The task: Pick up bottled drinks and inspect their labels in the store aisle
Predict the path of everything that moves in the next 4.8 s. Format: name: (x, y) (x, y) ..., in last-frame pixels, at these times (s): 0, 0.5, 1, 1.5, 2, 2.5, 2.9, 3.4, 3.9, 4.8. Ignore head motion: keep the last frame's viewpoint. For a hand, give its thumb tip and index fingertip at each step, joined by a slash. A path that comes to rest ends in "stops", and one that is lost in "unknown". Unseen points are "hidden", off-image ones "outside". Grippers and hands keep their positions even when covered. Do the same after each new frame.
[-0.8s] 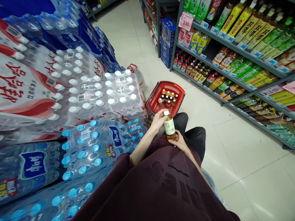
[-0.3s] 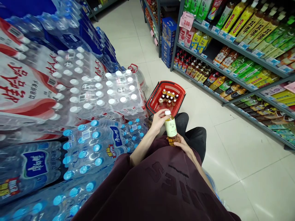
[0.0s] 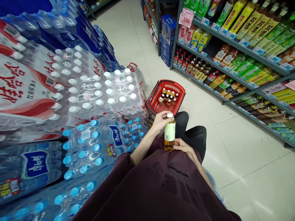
left hand: (174, 119)/(172, 114) (176, 119)/(170, 119) (171, 112)/(168, 119) (171, 113)/(169, 119) (173, 115)/(170, 119) (174, 119)/(172, 117) (175, 120)/(171, 119) (172, 119)/(170, 119) (170, 117)/(168, 121) (171, 116)/(168, 120)
right hand: (173, 148)/(167, 142) (172, 150)/(167, 137) (172, 150)/(167, 137) (172, 150)/(167, 137) (172, 149)/(167, 136) (172, 149)/(167, 136) (172, 149)/(167, 137) (172, 149)/(169, 136) (178, 143)/(171, 139) unknown

